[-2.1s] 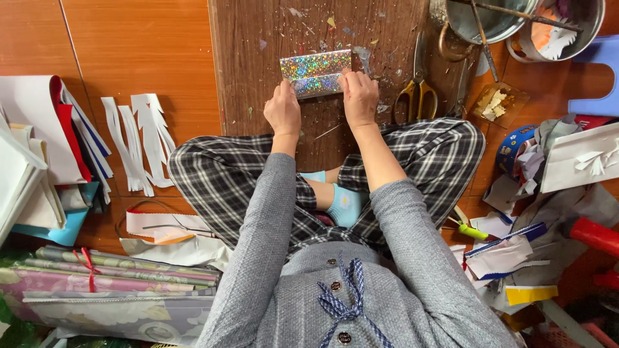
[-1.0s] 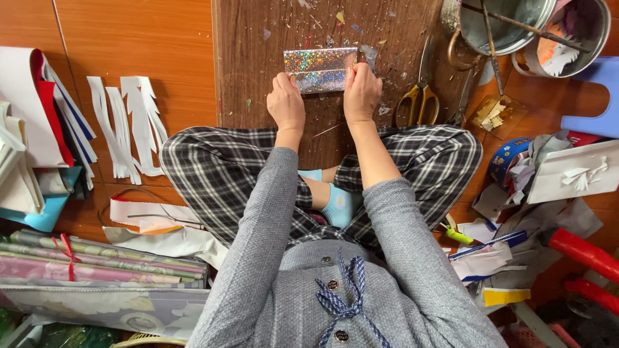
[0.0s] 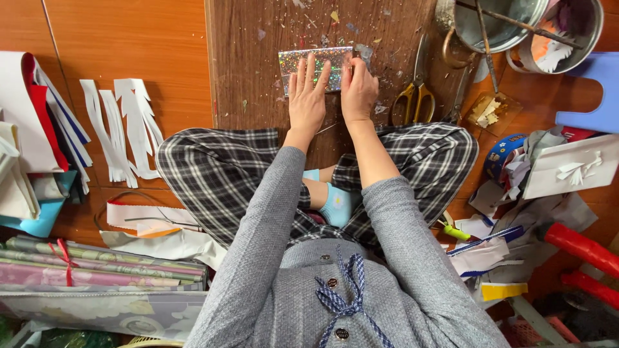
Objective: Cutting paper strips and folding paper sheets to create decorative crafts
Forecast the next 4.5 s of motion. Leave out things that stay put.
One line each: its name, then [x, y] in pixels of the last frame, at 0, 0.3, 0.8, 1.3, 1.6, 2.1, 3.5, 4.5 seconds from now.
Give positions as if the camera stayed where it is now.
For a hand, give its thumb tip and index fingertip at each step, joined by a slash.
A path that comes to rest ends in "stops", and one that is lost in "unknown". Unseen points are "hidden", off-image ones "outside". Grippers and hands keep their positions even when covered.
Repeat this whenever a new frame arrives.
folded holographic foil sheet: [316, 70] [315, 70] [317, 68] [314, 65] [307, 56] [218, 78] [252, 66] [283, 76]
yellow-handled scissors: [416, 87] [416, 87] [416, 87] [416, 87] [416, 87] [410, 84] [275, 173] [297, 177]
left hand: [317, 90]/[327, 62] [321, 87]/[327, 61] [314, 93]/[332, 64] [316, 85]/[334, 64] [303, 81]/[288, 71] [199, 93]/[219, 105] [241, 86]/[249, 91] [274, 91]/[273, 100]
right hand: [347, 66]/[350, 65] [334, 98]/[331, 86] [349, 109]/[346, 85] [341, 70]/[343, 76] [321, 99]/[318, 102] [396, 104]/[410, 78] [276, 160]/[274, 155] [295, 161]/[299, 145]

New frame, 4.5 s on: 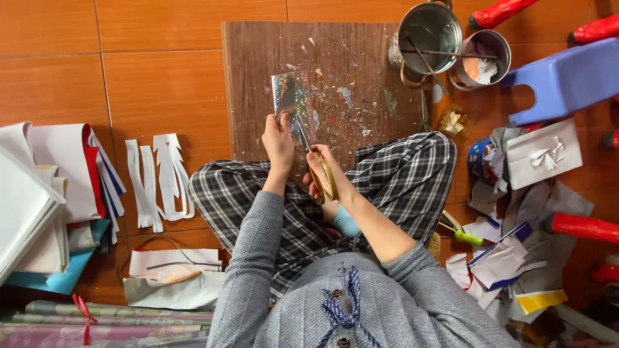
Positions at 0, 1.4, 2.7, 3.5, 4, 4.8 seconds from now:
folded holographic foil sheet: [289, 104] [286, 111] [260, 114] [269, 114] [267, 117] [245, 111]
yellow-handled scissors: [312, 157] [341, 123] [364, 121] stops
white paper pad with cutouts on top: [544, 154] [544, 154] [551, 156] [380, 97] [305, 103] [298, 64]
left hand: [284, 115]/[283, 124] [291, 120]/[292, 128] [261, 111]/[266, 113] [288, 120]/[290, 127] [280, 132]/[275, 130] [266, 123]/[255, 112]
right hand: [308, 153]/[309, 150] [329, 130]/[340, 121] [516, 180]/[523, 176] [382, 143]/[389, 136] [324, 134]/[324, 127] [322, 124]/[328, 109]

